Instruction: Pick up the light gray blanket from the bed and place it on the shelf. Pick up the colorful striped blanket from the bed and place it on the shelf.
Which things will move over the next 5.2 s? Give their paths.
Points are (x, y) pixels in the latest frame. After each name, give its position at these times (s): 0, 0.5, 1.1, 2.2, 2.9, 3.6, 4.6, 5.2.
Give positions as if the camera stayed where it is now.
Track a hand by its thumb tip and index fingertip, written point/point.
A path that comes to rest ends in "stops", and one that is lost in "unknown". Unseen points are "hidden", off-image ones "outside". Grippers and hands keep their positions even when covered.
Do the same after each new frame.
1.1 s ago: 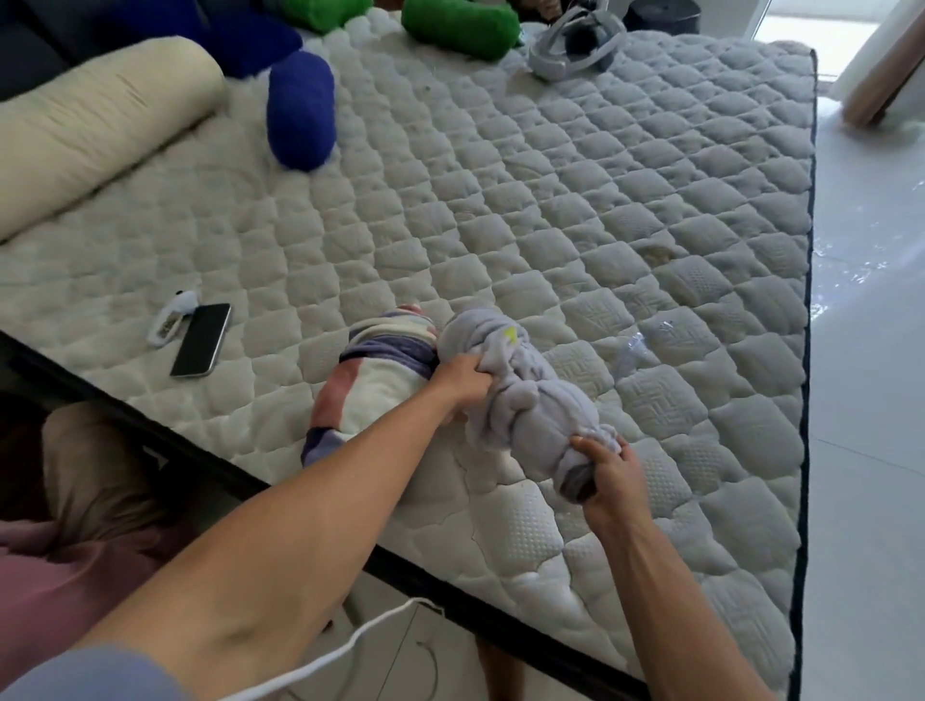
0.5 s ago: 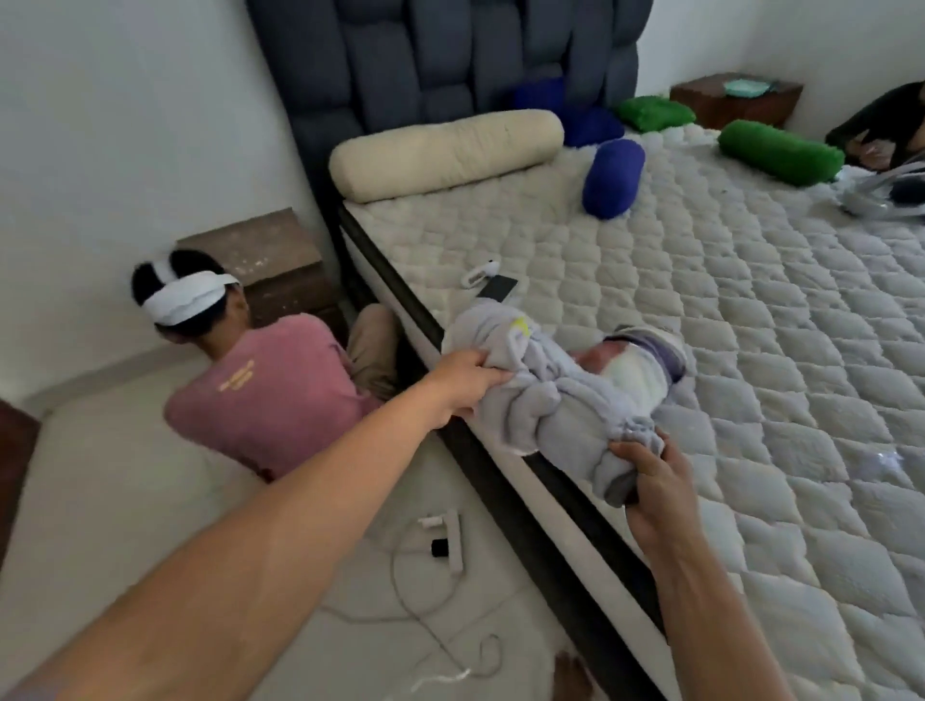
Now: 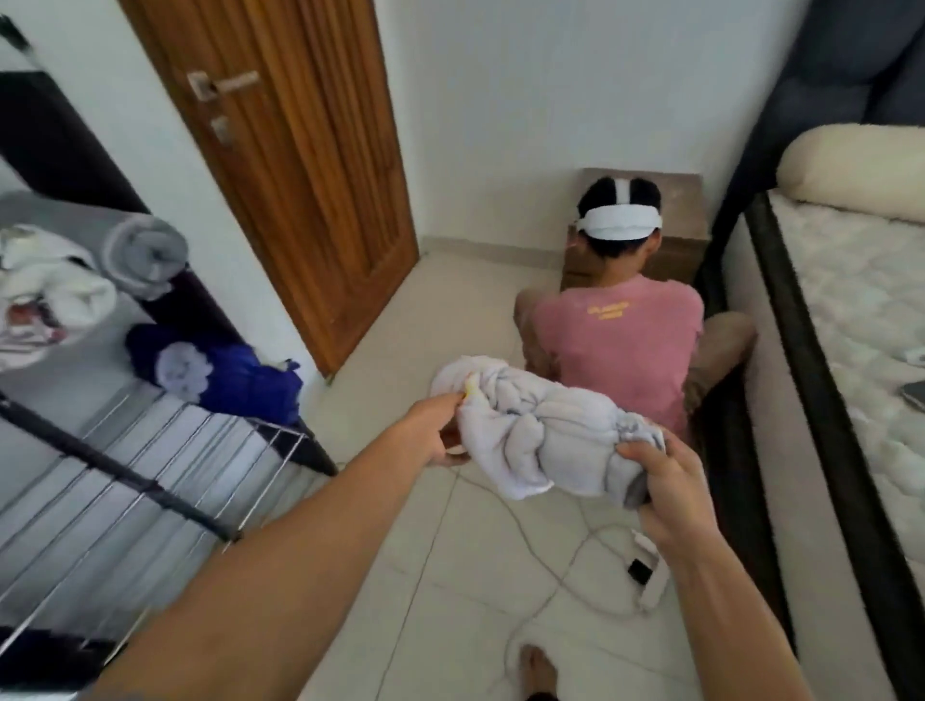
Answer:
light gray rolled blanket: (546, 431) (317, 419) (181, 413) (154, 419) stops
colorful striped rolled blanket: outside outside outside outside outside outside outside (480, 572)
left hand: (483, 391)/(485, 409) (245, 402)/(250, 410) (103, 385)/(98, 393) (266, 384)/(261, 377) (778, 542)/(773, 545) outside outside/(872, 474) (362, 544)/(345, 547)
right hand: (617, 446)/(616, 428) (376, 412)/(378, 403) (218, 422)/(222, 415) (371, 393)/(372, 392) outside outside outside (581, 560)/(563, 546)

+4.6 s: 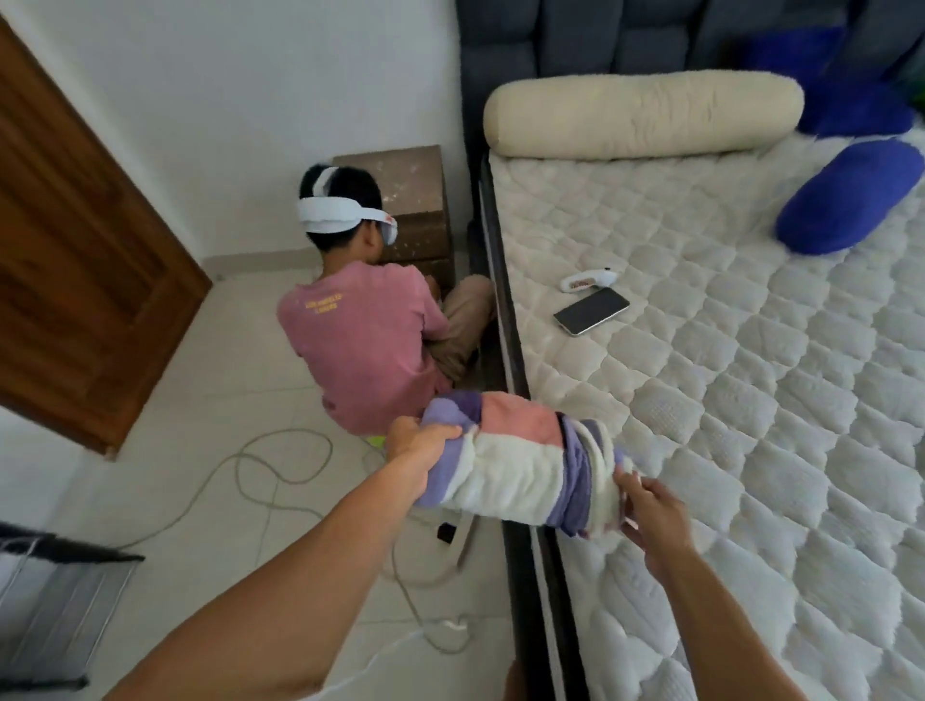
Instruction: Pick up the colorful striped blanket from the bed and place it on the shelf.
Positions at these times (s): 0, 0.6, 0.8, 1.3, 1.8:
colorful striped rolled blanket: (520, 461) outside outside outside outside
left hand: (466, 430)/(442, 432) outside outside outside outside
right hand: (614, 472)/(615, 490) (58, 649)/(94, 625) outside outside outside

